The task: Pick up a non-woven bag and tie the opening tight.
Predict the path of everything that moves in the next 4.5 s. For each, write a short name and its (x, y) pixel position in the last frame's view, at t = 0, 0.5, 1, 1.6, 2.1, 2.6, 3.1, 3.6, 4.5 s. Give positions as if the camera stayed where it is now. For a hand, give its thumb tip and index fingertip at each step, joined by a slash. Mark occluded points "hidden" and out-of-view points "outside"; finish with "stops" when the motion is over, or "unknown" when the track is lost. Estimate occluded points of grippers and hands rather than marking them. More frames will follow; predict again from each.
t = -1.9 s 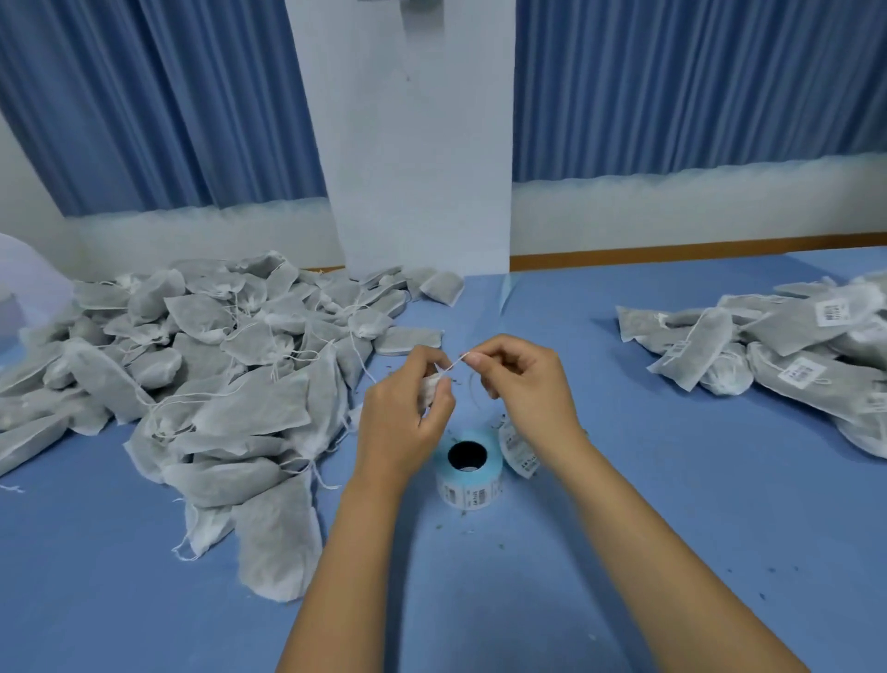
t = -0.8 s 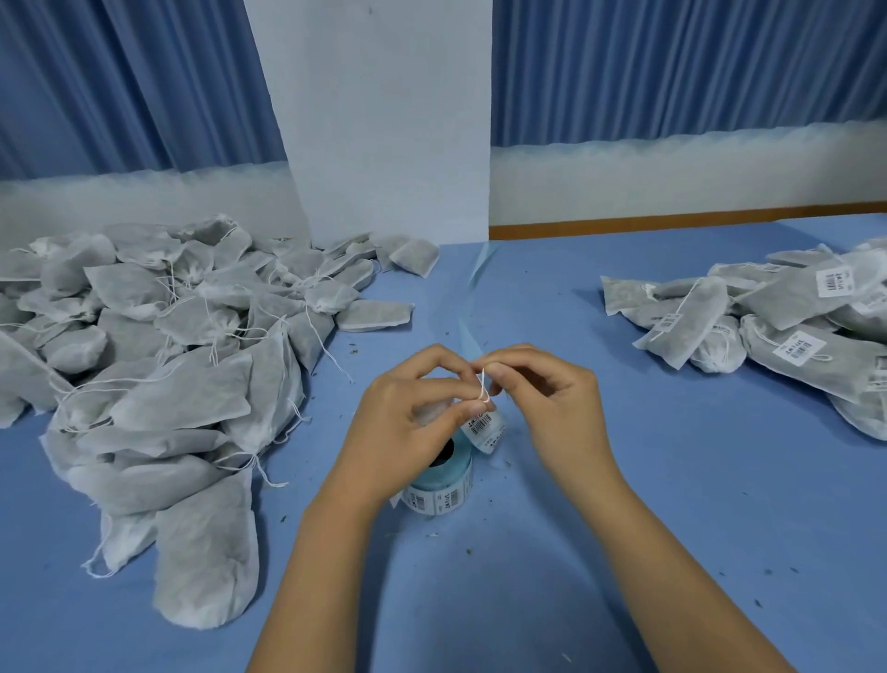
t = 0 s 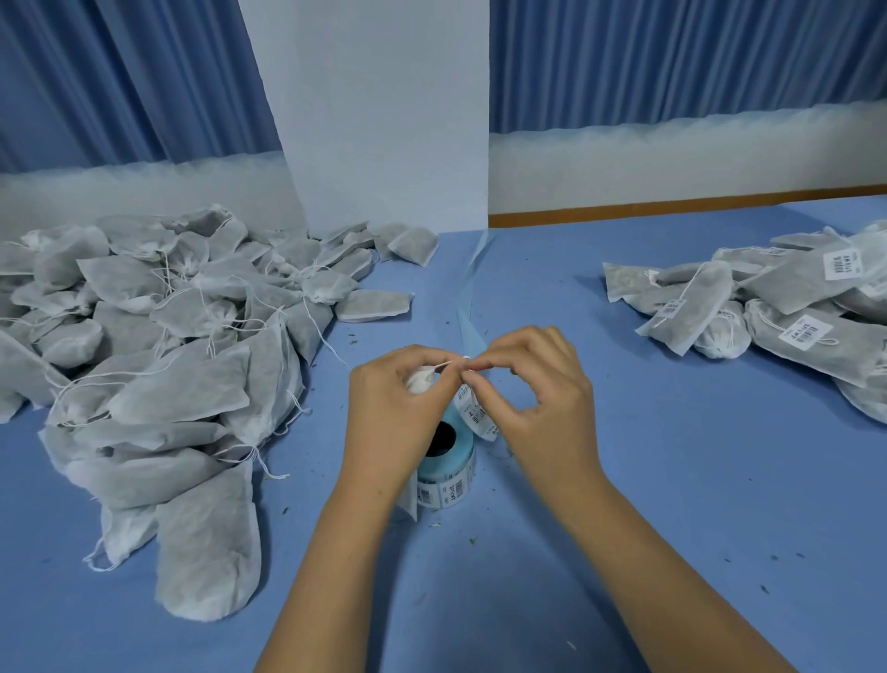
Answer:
white non-woven drawstring bag: (416, 430) (401, 474) (390, 453) (427, 360) (387, 351) (452, 339) (450, 349) (398, 357) (431, 368)
white barcode sticker: (471, 407) (471, 407) (471, 407) (470, 395) (469, 388) (480, 391) (478, 391) (424, 344) (533, 340)
left hand: (460, 361)/(470, 366) (463, 366)/(475, 378) (357, 328)/(356, 369) (444, 348)/(394, 292) (390, 357)/(394, 351) (460, 370)/(469, 367) (470, 379)/(476, 374) (403, 336)/(409, 328) (435, 346)/(447, 336)
right hand: (469, 364)/(473, 364) (479, 367)/(483, 379) (476, 368)/(474, 378) (456, 389)/(454, 396) (470, 388)/(466, 388) (476, 388)/(481, 384) (483, 387)/(477, 383) (505, 366)/(518, 377) (549, 329)/(558, 361)

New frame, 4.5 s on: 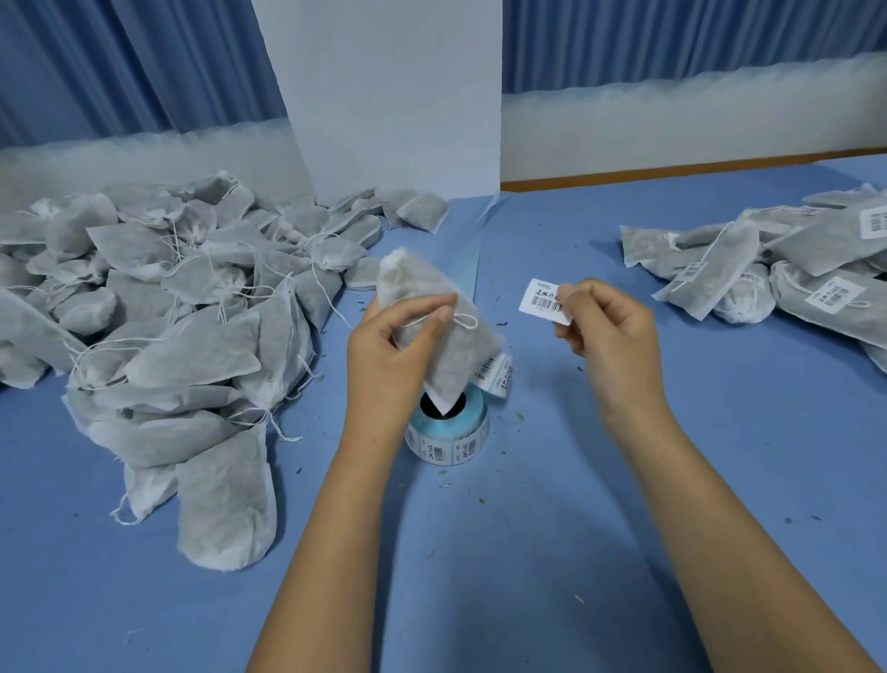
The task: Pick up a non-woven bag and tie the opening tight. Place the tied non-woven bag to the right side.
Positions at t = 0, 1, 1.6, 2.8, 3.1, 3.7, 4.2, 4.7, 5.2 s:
white non-woven drawstring bag: (441, 330) (472, 350) (484, 342) outside stops
white non-woven drawstring bag: (226, 498) (226, 498) (226, 498) (226, 498) (226, 498) (226, 498) (307, 451) (451, 341) (457, 352)
white barcode sticker: (546, 301) (485, 360) (491, 344) outside outside hidden hidden hidden hidden
left hand: (445, 308)/(457, 297) (479, 341)/(491, 311) (480, 328)/(437, 299) (876, 348)/outside (692, 328)/(712, 326) (291, 340)/(304, 350) (331, 362)/(341, 391) (423, 295)/(402, 339) (451, 313)/(424, 343)
right hand: (563, 290)/(572, 322) (479, 348)/(523, 343) (501, 325)/(513, 354) (871, 384)/(869, 388) (670, 352)/(657, 341) (316, 429)/(297, 438) (320, 405)/(301, 404) (470, 343)/(473, 349) (489, 358)/(494, 352)

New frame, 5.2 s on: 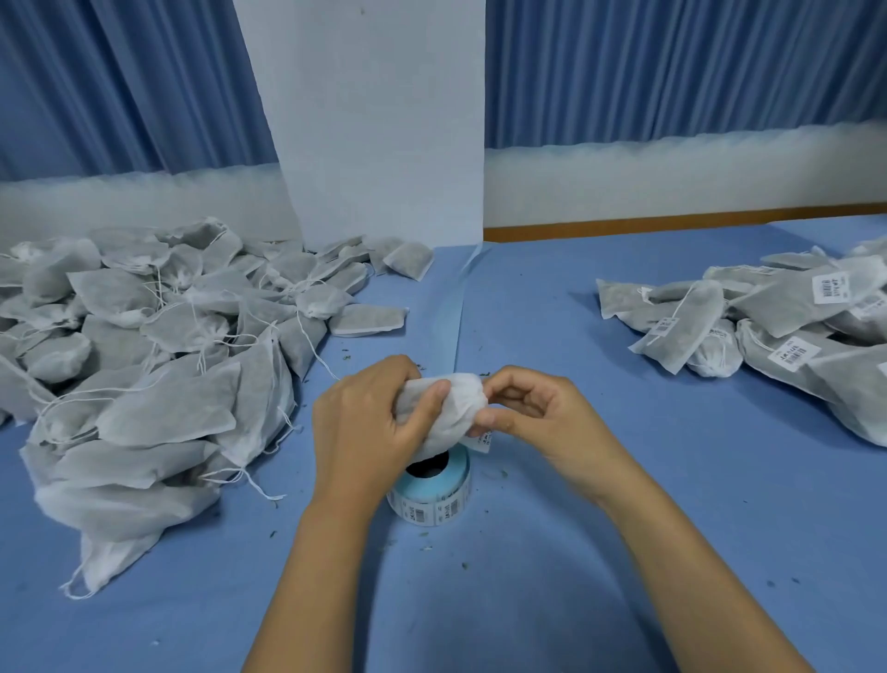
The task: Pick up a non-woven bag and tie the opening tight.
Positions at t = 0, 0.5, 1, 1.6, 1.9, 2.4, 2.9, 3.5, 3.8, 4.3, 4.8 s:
white non-woven drawstring bag: (441, 411) (448, 394) (458, 403) (435, 412) (418, 417) (415, 420) (425, 416) (432, 424) (433, 429) (413, 399) (407, 397)
left hand: (435, 373)/(408, 401) (440, 370)/(460, 367) (486, 391)/(485, 366) (468, 385)/(457, 399) (463, 392)/(454, 411) (449, 390)/(461, 374) (463, 396)/(468, 393) (469, 393)/(484, 404) (472, 391)/(485, 406) (460, 381)/(441, 391) (357, 333)/(399, 322)
right hand: (472, 417)/(477, 411) (489, 382)/(483, 389) (468, 405)/(479, 405) (483, 394)/(490, 408) (508, 380)/(512, 388) (463, 415)/(461, 421) (477, 400)/(471, 408) (481, 388)/(489, 398) (483, 384)/(489, 394) (545, 361)/(543, 370) (443, 417)/(445, 425)

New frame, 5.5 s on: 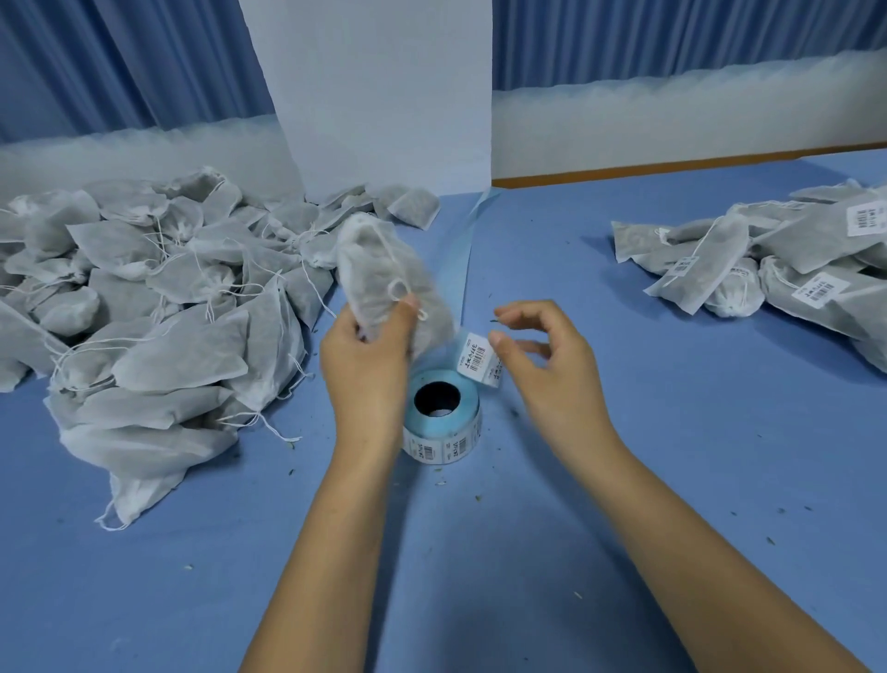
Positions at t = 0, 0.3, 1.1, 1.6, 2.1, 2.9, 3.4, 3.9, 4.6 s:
white non-woven drawstring bag: (392, 284) (361, 274) (463, 310) (356, 276) (457, 293) (461, 311) (479, 315) (483, 329) (515, 338)
white barcode sticker: (477, 358) (479, 364) (490, 361) (423, 315) (496, 328) (499, 343) (503, 346) (506, 341) (549, 332)
left hand: (407, 299)/(407, 309) (387, 313)/(376, 287) (489, 347)/(487, 343) (393, 304)/(404, 301) (481, 320)/(477, 319) (485, 348)/(496, 286) (510, 366)/(511, 295) (482, 326)/(446, 260) (527, 330)/(501, 310)
right hand: (489, 336)/(494, 326) (479, 359)/(479, 362) (491, 350)/(487, 355) (510, 348)/(507, 348) (503, 313)/(484, 346) (498, 331)/(505, 351) (498, 340)/(514, 354) (491, 332)/(520, 312) (549, 334)/(550, 337)

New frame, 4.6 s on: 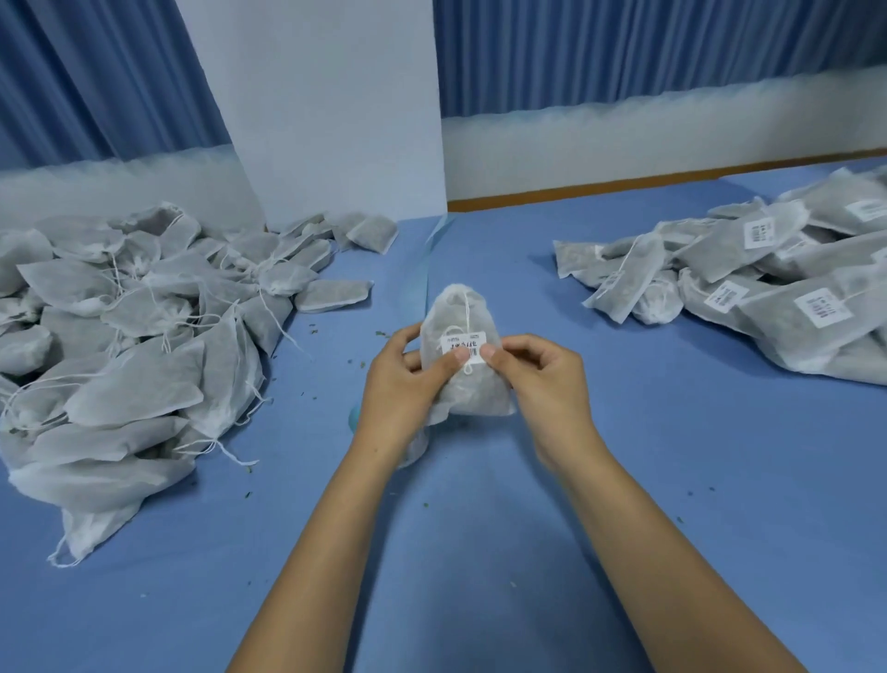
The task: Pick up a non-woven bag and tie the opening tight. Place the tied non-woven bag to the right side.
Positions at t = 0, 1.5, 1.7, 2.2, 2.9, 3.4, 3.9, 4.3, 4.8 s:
white non-woven drawstring bag: (466, 354) (773, 261) stops
white non-woven drawstring bag: (139, 384) (139, 384) (139, 384) (119, 390) (355, 397) (363, 450) (360, 459) (363, 442) (363, 437)
white barcode sticker: (464, 348) (844, 252) hidden hidden hidden hidden hidden hidden hidden
left hand: (462, 346)/(440, 329) (423, 357)/(448, 349) (278, 362)/(295, 354) (182, 384)/(197, 373) (335, 318)/(354, 320) (390, 335)/(394, 366) (398, 365)/(404, 380) (383, 358)/(399, 330) (407, 366)/(416, 366)
right hand: (481, 349)/(481, 352) (417, 395)/(382, 388) (285, 400)/(262, 405) (233, 408)/(216, 421) (321, 436)/(329, 393) (421, 346)/(409, 345) (457, 315)/(444, 316) (387, 379)/(376, 391) (407, 352)/(401, 356)

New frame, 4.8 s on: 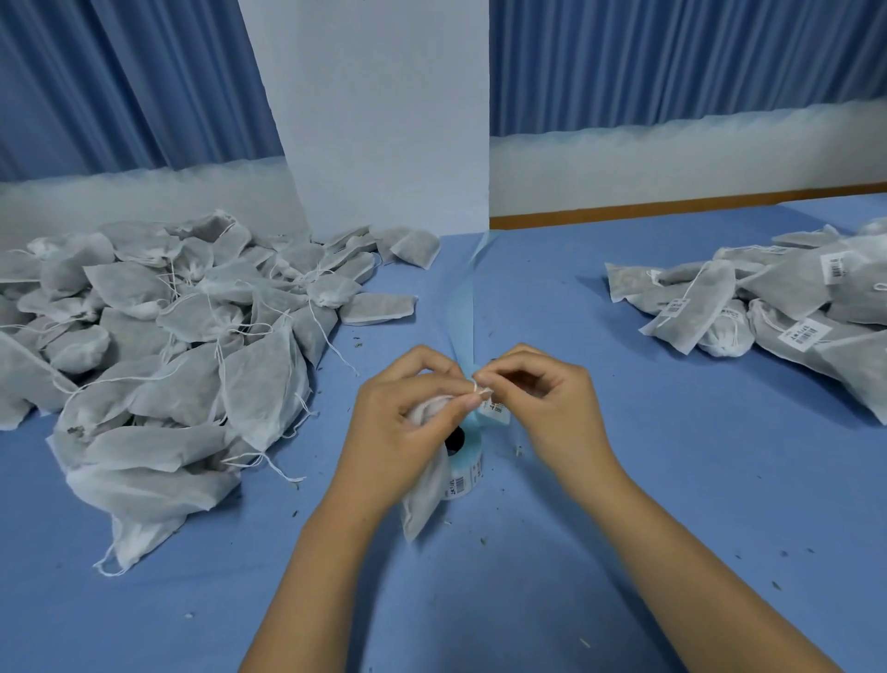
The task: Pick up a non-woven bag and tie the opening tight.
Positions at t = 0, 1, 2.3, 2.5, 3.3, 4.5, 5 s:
white non-woven drawstring bag: (427, 465) (429, 461) (406, 427) (436, 386) (415, 345) (443, 359) (438, 367)
white barcode sticker: (499, 397) (499, 397) (499, 397) (493, 400) (468, 413) (481, 379) (476, 391)
left hand: (479, 393)/(489, 393) (460, 379)/(474, 387) (342, 331)/(369, 351) (429, 348)/(405, 328) (401, 373)/(420, 368) (441, 367)/(442, 361) (467, 390)/(444, 362)
right hand: (474, 376)/(472, 381) (465, 380)/(472, 377) (423, 425)/(424, 435) (460, 394)/(459, 402) (480, 424)/(479, 410) (468, 375)/(468, 406) (485, 382)/(475, 405)

